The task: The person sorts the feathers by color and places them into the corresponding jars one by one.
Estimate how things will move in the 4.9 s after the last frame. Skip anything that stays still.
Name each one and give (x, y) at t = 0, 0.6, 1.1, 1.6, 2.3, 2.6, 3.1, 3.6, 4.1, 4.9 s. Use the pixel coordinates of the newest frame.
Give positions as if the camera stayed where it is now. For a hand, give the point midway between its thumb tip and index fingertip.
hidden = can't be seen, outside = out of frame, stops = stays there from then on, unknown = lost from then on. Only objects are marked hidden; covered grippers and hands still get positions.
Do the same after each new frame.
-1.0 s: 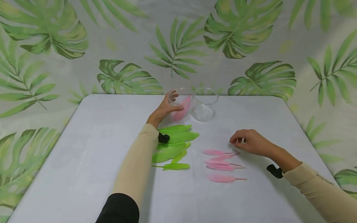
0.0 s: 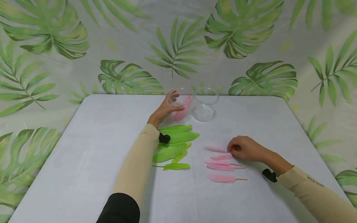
pink feather: (218, 149) (216, 145) (215, 143) (214, 139) (209, 129) (207, 111) (198, 107) (191, 94) (185, 88) (183, 93)
right hand: (232, 151) (230, 144) (230, 140) (229, 137) (223, 125) (221, 110) (205, 97) (198, 83) (192, 78) (190, 82)

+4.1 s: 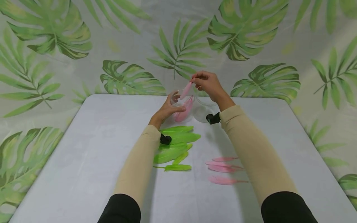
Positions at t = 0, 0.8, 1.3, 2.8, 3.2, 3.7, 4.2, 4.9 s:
clear plastic jar: (182, 106) (182, 106) (182, 106) (179, 106) (175, 105) stops
pink feather: (186, 90) (184, 95) (182, 102) hidden hidden hidden hidden hidden
pink feather: (225, 159) (225, 159) (225, 159) (225, 159) (226, 157) (226, 139) (232, 132) (234, 128)
left hand: (183, 100) (183, 99) (183, 99) (180, 100) (175, 99) stops
right hand: (194, 80) (192, 83) (192, 83) (240, 150) (241, 155) (240, 145) (241, 134) (243, 123)

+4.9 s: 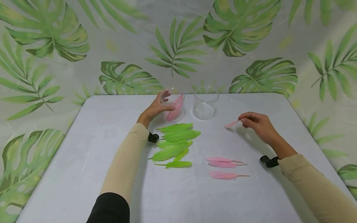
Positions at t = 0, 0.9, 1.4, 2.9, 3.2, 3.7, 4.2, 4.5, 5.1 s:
pink feather: (232, 124) (226, 85) (193, 76) (172, 95) (171, 96) hidden hidden hidden hidden
right hand: (241, 118) (238, 73) (202, 61) (175, 81) (175, 81) (176, 80) (195, 98) (224, 127) (239, 159)

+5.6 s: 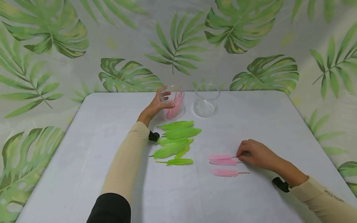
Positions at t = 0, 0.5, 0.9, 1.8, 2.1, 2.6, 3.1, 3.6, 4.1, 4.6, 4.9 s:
pink feather: (223, 157) (222, 155) (217, 135) (183, 106) (181, 95) (181, 82) (176, 88) (175, 91) (174, 95) (173, 96) hidden
right hand: (240, 158) (239, 152) (235, 140) (197, 98) (193, 81) (186, 61) (179, 68) (179, 72) (178, 79) stops

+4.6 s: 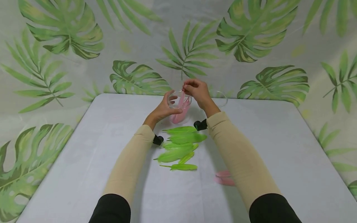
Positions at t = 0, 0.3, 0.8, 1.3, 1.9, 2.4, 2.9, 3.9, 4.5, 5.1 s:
pink feather: (225, 174) (225, 174) (225, 174) (225, 174) (231, 169) (229, 148) (231, 148) (235, 144) (232, 127) (229, 109)
right hand: (186, 85) (187, 83) (211, 107) (253, 163) (249, 167) (248, 153) (248, 146) (242, 126) (240, 108) (234, 90)

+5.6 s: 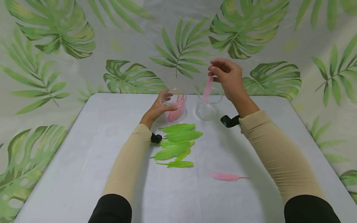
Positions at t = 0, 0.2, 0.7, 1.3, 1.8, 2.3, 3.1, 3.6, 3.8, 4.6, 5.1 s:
pink feather: (208, 89) (199, 85) (184, 85) (176, 96) (176, 97) hidden hidden hidden hidden hidden hidden
pink feather: (228, 177) (228, 177) (228, 177) (228, 177) (228, 177) (228, 177) (228, 177) (228, 177) (226, 176) (212, 144) (200, 114)
right hand: (212, 66) (203, 62) (191, 62) (182, 78) (181, 79) (180, 80) (217, 124) (248, 173) (246, 174) (235, 143) (221, 115)

